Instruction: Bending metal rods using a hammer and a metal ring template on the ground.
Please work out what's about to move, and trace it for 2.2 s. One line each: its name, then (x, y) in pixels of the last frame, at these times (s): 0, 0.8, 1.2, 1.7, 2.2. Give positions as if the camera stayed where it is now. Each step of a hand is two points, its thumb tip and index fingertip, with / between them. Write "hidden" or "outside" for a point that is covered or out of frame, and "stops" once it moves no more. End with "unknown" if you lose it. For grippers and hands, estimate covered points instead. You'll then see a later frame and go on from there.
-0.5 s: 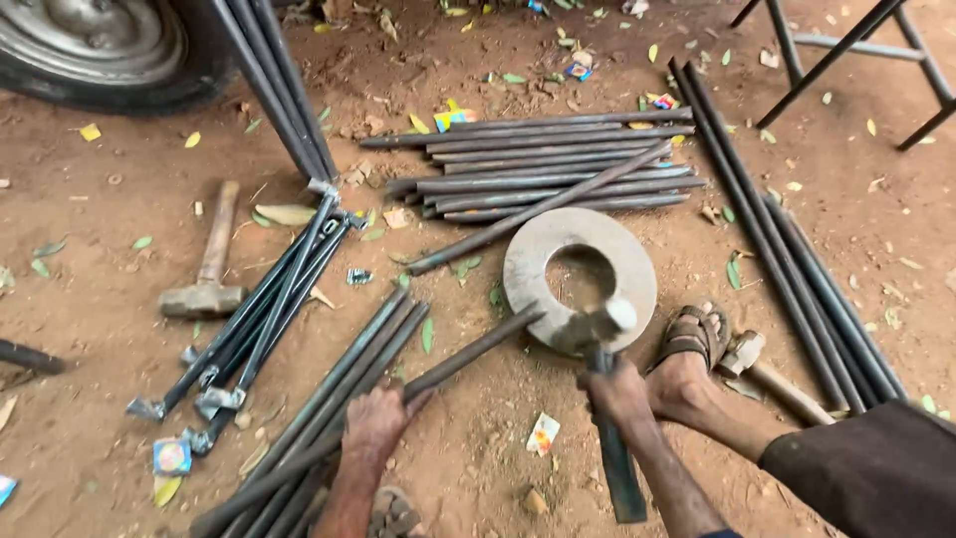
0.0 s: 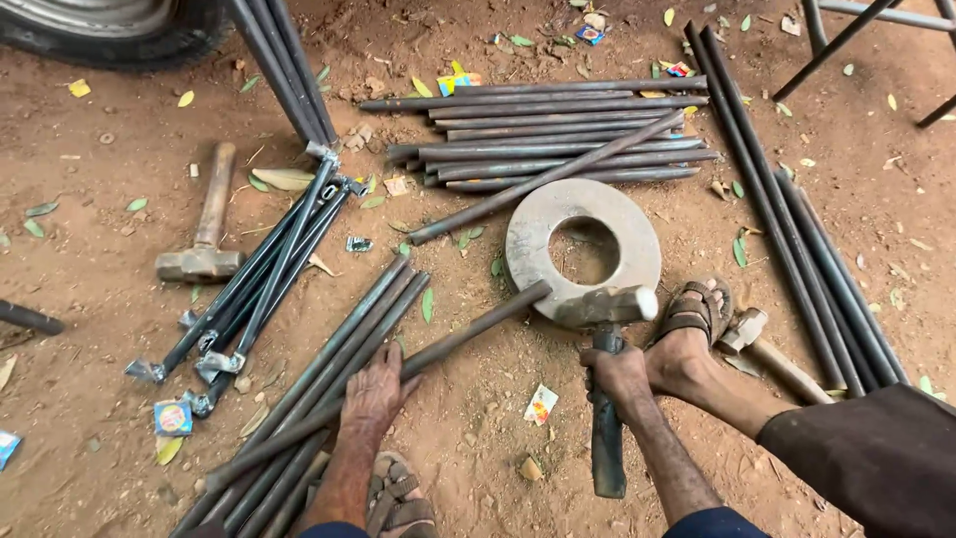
dark metal rod: (378, 384) (377, 396) (416, 360) (412, 360) (380, 390)
hammer with black handle: (606, 371) (605, 381) (607, 351) (602, 353) (610, 386)
left hand: (424, 378)/(393, 346) (430, 386)/(385, 393) (447, 365)/(404, 377) (444, 363)/(400, 375) (448, 373)/(397, 390)

